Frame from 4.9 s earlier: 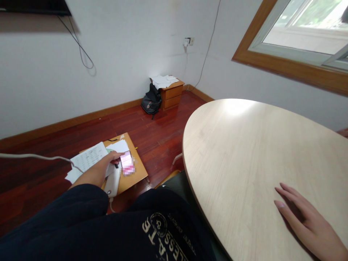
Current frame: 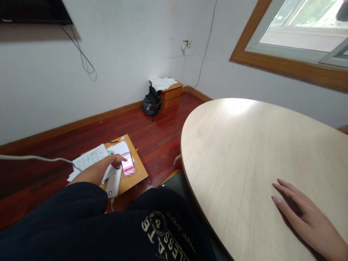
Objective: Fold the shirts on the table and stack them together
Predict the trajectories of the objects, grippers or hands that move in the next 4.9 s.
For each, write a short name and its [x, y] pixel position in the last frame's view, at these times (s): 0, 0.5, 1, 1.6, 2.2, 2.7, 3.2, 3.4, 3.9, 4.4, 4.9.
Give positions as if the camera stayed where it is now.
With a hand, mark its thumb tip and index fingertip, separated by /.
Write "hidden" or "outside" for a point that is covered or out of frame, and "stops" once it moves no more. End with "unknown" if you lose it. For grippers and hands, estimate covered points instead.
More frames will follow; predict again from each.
black shirt: hidden hidden hidden hidden outside outside outside outside [288, 175] [306, 190] [247, 184]
left hand: [131, 161]/[123, 163] [130, 169]/[124, 157] [134, 165]/[126, 157] [156, 98]/[156, 112] [291, 171]/[269, 172] [276, 151]/[255, 154] [276, 146]/[260, 153] [279, 143]/[278, 134] [250, 184]/[281, 168] [293, 151]/[276, 157] [275, 161]/[284, 130]
right hand: [274, 198]/[271, 186] [274, 197]/[270, 186] [274, 197]/[269, 185] [275, 196]/[270, 185] [302, 196]/[299, 193] outside outside outside [339, 205]/[331, 179] outside [309, 182]/[312, 172]

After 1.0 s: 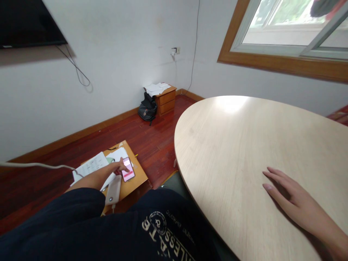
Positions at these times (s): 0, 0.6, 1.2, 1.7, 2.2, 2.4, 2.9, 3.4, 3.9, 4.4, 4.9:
black shirt: hidden hidden outside outside outside outside [276, 162] [288, 173] [239, 175] [237, 174] [238, 178]
left hand: [133, 169]/[125, 162] [146, 102]/[147, 115] [277, 158]/[258, 161] [261, 140]/[243, 145] [260, 136]/[248, 144] [262, 133]/[261, 125] [241, 174]/[269, 156] [271, 138]/[261, 146] [262, 150]/[266, 120] [244, 154]/[246, 150] [253, 114]/[249, 116]
right hand: [266, 185]/[261, 174] [266, 184]/[262, 174] [289, 180]/[287, 178] outside outside outside [327, 186]/[317, 162] outside [294, 166]/[297, 157] [287, 171]/[288, 164] outside

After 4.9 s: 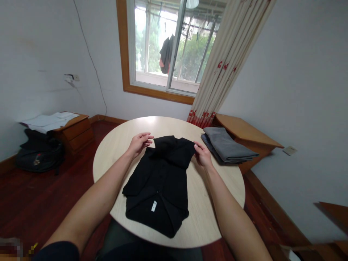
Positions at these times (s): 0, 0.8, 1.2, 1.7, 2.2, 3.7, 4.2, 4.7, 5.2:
black shirt: [160, 183] [164, 182] [159, 174] [166, 162] [165, 162] [161, 153] [169, 158] [183, 150] [176, 147]
left hand: [150, 134]/[151, 135] [161, 157]/[161, 157] unknown
right hand: [194, 145]/[193, 142] [172, 163]/[171, 157] [183, 151]/[183, 154] [194, 146]/[194, 147] [178, 162]/[179, 158] [163, 168]/[169, 142] [167, 161]/[173, 146] [194, 143]/[196, 137] [195, 146]/[197, 144]

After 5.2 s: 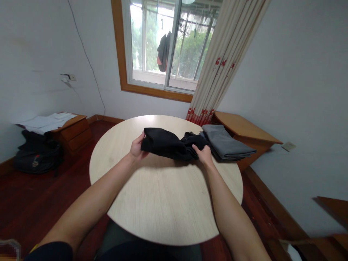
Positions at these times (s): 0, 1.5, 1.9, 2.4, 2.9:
black shirt: [173, 146] [165, 165] [157, 134] [129, 128] [128, 131]
left hand: [146, 130]/[156, 132] [154, 191]/[154, 181] [123, 132]/[122, 130] [128, 144]/[129, 141] [158, 149]/[157, 144]
right hand: [192, 144]/[195, 142] [173, 165]/[174, 162] [173, 124]/[172, 120] [158, 145]/[158, 138] [181, 150]/[180, 148]

